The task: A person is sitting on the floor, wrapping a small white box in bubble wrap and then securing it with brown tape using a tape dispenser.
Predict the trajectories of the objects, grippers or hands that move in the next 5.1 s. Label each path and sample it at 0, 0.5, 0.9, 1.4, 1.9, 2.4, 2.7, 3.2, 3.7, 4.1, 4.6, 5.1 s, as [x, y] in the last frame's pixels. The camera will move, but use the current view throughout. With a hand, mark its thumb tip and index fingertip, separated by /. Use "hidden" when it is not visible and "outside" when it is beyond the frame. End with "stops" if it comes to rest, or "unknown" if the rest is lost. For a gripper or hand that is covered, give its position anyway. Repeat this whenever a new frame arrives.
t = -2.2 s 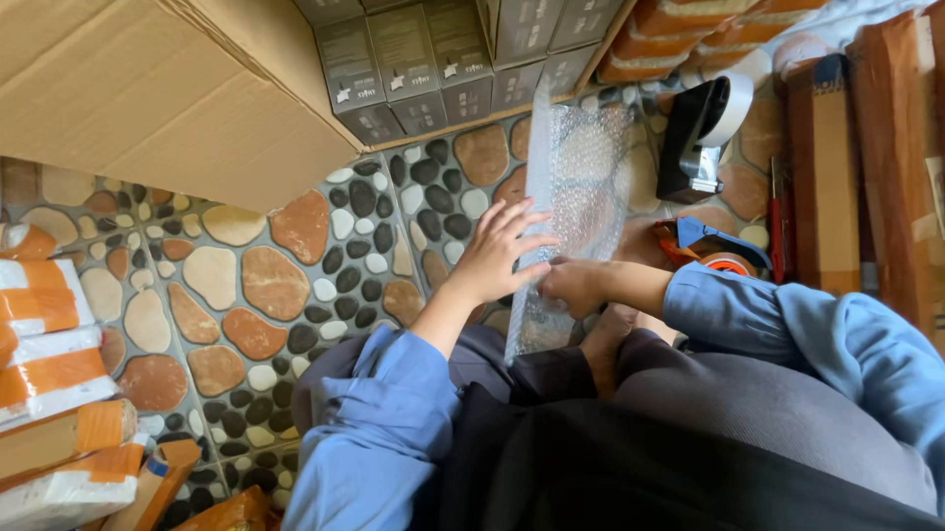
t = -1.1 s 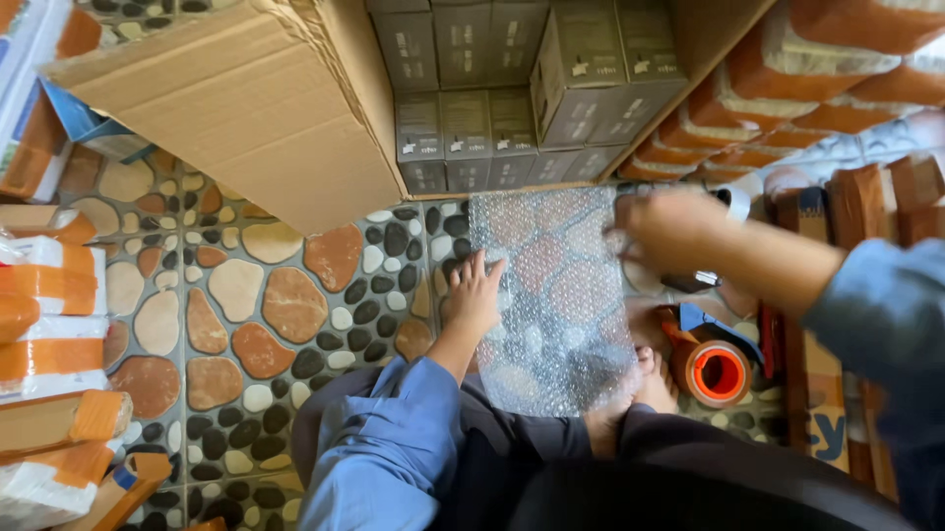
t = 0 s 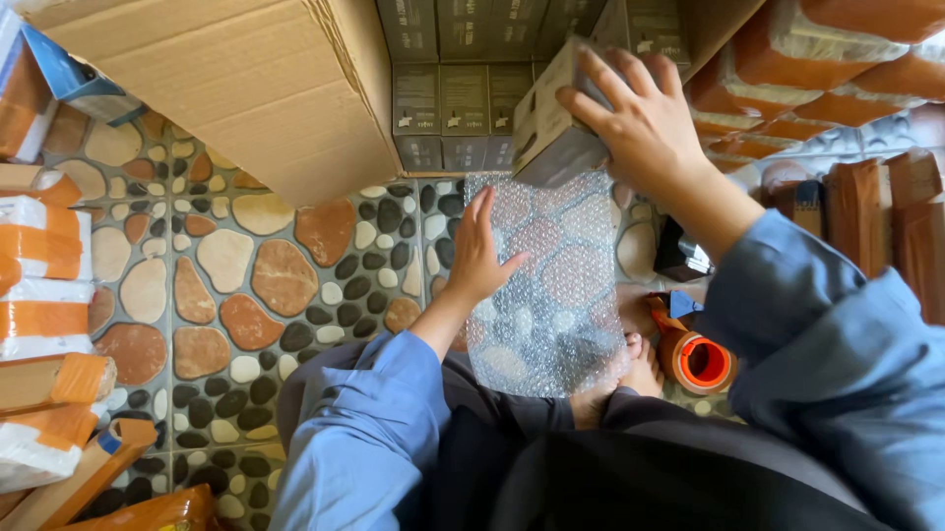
small white and grey product box: [564, 118] [567, 205] [557, 226] [548, 226] [554, 234] [554, 234] [554, 234] [554, 234] [546, 254] [550, 272] stops
bubble wrap sheet: [542, 283] [542, 283] [542, 283] [542, 283] [542, 283] [546, 283] [548, 275] [552, 293] [554, 302] [556, 310] [554, 306] [549, 256]
left hand: [530, 251]/[493, 190] [538, 270]/[510, 209] [520, 267]/[503, 229] [514, 268]/[497, 234] [507, 270]/[485, 229] [536, 401]/[538, 357] [544, 371]/[541, 362] [545, 398]/[544, 389] [548, 413]/[553, 393] [547, 415]/[549, 402] [553, 411]/[548, 409] [542, 276]/[543, 282]
right hand: [619, 152]/[565, 95] [594, 199]/[605, 197] [567, 242]/[581, 217] [555, 257]/[577, 213] [570, 266]/[609, 218] [568, 417]/[560, 364] [570, 394]/[565, 359] [577, 392]/[581, 378] [569, 287]/[532, 226] [573, 307]/[536, 245] [560, 328]/[538, 248] [594, 274]/[594, 281]

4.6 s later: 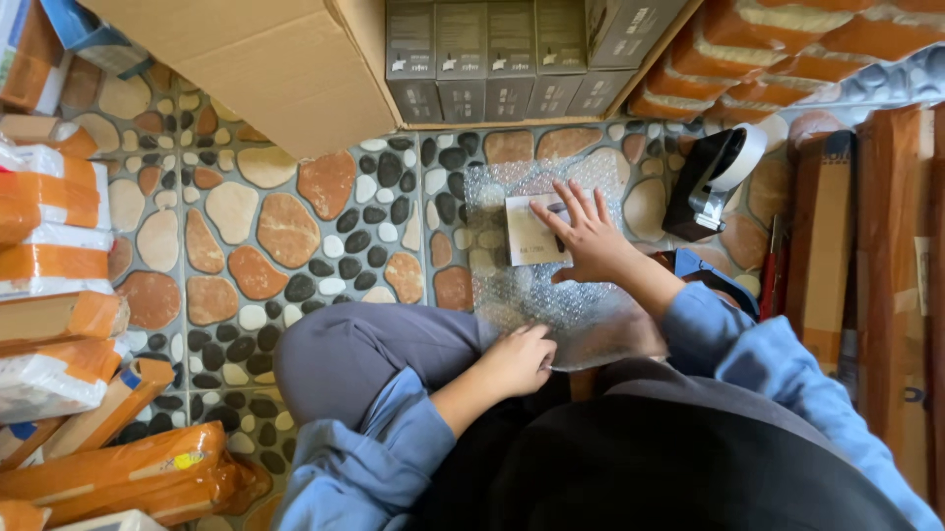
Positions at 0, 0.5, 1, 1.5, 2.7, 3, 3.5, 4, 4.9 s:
bubble wrap sheet: [552, 265] [545, 213] [551, 216] [552, 224] [557, 226] [550, 206] [564, 222] [555, 236] [561, 233]
left hand: [546, 369]/[540, 367] [533, 231]/[535, 237] [522, 179]/[525, 174] [536, 184]/[532, 188] [534, 192]/[538, 187] [539, 170]/[538, 171] [561, 227]/[556, 232] [552, 254]/[559, 247] [554, 260]/[570, 247]
right hand: [554, 286]/[533, 204] [590, 231]/[591, 238] [552, 178]/[555, 171] [555, 191]/[558, 189] [529, 221]/[541, 201] [524, 214]/[538, 183] [557, 244]/[552, 241] [566, 248]/[577, 247] [730, 213]/[726, 221]

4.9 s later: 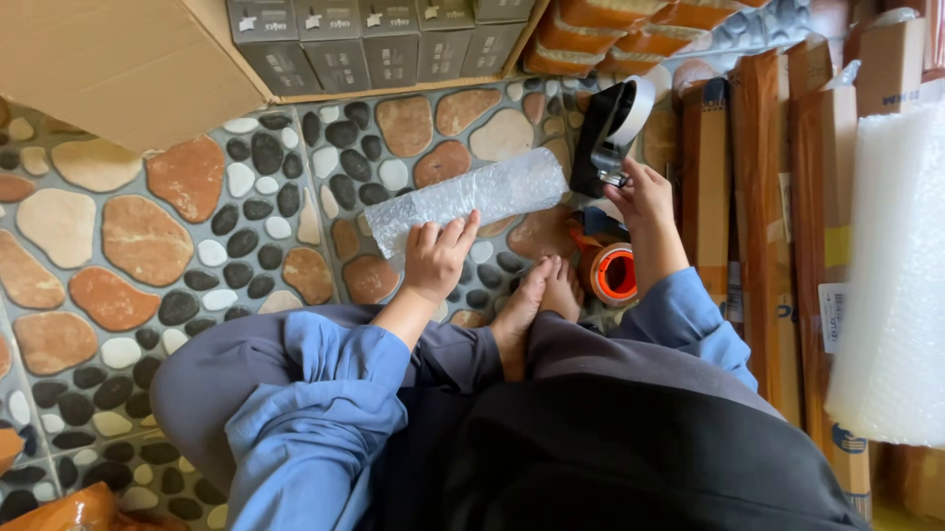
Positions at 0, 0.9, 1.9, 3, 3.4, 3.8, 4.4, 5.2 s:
small white and grey product box: [467, 204] [466, 203] [468, 197] [479, 190] [483, 207] [490, 211] [501, 218] [494, 215]
bubble wrap sheet: [467, 201] [466, 198] [469, 192] [481, 182] [483, 199] [489, 205] [501, 215] [493, 213]
left hand: [463, 231]/[478, 214] [467, 229]/[477, 224] [461, 222]/[458, 237] [481, 231]/[462, 193] [487, 218]/[472, 206] [482, 208]/[476, 186] [484, 214]/[495, 203] [495, 223]/[501, 212]
right hand: [626, 160]/[623, 168] [471, 203]/[477, 213] [486, 217]/[509, 229] [504, 203]/[528, 161] [502, 211]/[510, 204] [497, 201]/[505, 158] [505, 204]/[513, 207] [622, 164]/[618, 170]

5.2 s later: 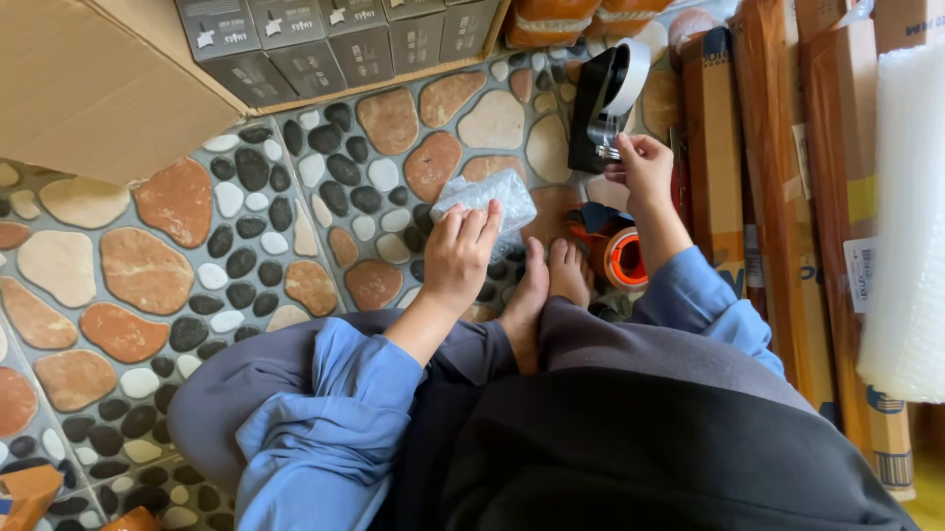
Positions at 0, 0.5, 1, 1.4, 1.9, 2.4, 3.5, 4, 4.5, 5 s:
small white and grey product box: [487, 211] [480, 211] [473, 208] [479, 214] [481, 211] [489, 197] [459, 180] [459, 188] [462, 194] [463, 199]
bubble wrap sheet: [487, 208] [480, 208] [472, 203] [478, 211] [481, 211] [490, 191] [457, 170] [457, 177] [460, 182] [462, 192]
left hand: [490, 218]/[496, 206] [480, 221]/[493, 202] [498, 225]/[487, 233] [492, 236]/[476, 223] [459, 219]/[431, 197] [495, 250]/[409, 170] [469, 216]/[449, 177] [470, 226]/[458, 186] [457, 193]/[446, 199] [464, 199]/[462, 175]
right hand: [621, 135]/[617, 142] [584, 179]/[584, 184] [479, 207]/[510, 224] [491, 226]/[528, 228] [543, 200]/[534, 223] [515, 225]/[523, 155] [495, 212]/[486, 152] [480, 197]/[492, 191] [472, 173]/[479, 166] [475, 174]/[473, 160]

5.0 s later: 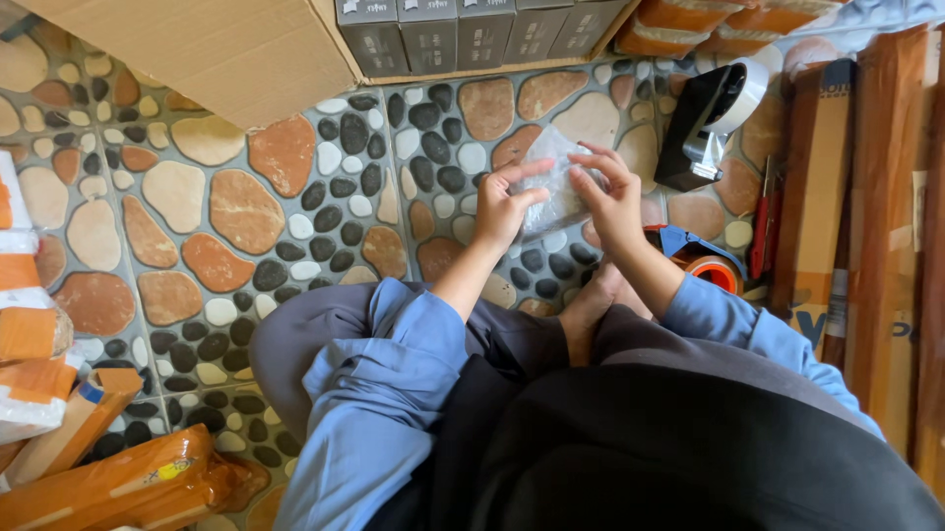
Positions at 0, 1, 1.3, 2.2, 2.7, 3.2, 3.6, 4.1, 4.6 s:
small white and grey product box: [551, 192] [558, 202] [555, 199] [558, 201] [561, 198] [561, 196] [562, 201] [567, 222] [568, 213]
bubble wrap sheet: [551, 184] [558, 199] [555, 196] [558, 198] [561, 195] [561, 194] [562, 199] [567, 221] [568, 211]
blue and orange handheld dispenser with brown tape: [700, 263] [700, 263] [700, 263] [700, 263] [700, 263] [700, 263] [684, 274] [700, 246] [629, 242]
left hand: [550, 192]/[553, 168] [564, 218]/[571, 165] [566, 214]/[566, 201] [573, 222]/[570, 206] [566, 215]/[567, 229] [572, 222]/[556, 214] [562, 213]/[561, 184] [546, 205]/[564, 180] [608, 236]/[607, 168]
right hand: [569, 169]/[569, 155] [564, 189]/[578, 192] [637, 163]/[633, 161] [685, 192]/[675, 188] [574, 197]/[581, 214] [569, 220]/[601, 219] [687, 267]/[699, 212] [719, 272]/[727, 212] [650, 281]/[618, 217]

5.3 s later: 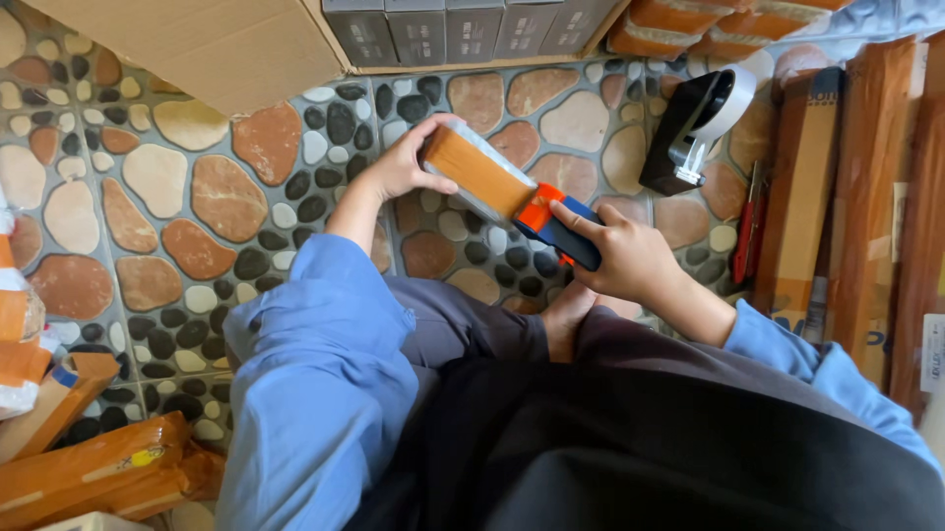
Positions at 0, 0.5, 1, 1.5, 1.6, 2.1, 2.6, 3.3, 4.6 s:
small white and grey product box: [480, 176] [497, 180] [473, 170] [462, 176] [457, 176] [487, 176] [459, 160] [456, 143] [553, 210]
bubble wrap sheet: [480, 176] [497, 180] [473, 170] [462, 176] [457, 176] [487, 176] [459, 160] [456, 143] [553, 210]
blue and orange handheld dispenser with brown tape: [564, 229] [550, 208] [545, 211] [529, 210] [539, 217] [538, 208] [537, 209] [686, 245] [721, 241]
left hand: [461, 197]/[464, 122] [519, 228]/[533, 159] [446, 186]/[485, 124] [454, 201]/[469, 144] [427, 186]/[444, 137] [505, 228]/[521, 158] [429, 172]/[455, 119] [423, 151]/[434, 95] [487, 179]/[519, 169]
right hand: [577, 270]/[551, 205] [574, 259]/[552, 182] [568, 257]/[543, 189] [546, 251]/[529, 187] [553, 257]/[540, 192] [553, 253]/[538, 179] [556, 249]/[534, 183] [700, 259]/[675, 203] [581, 278]/[605, 166]

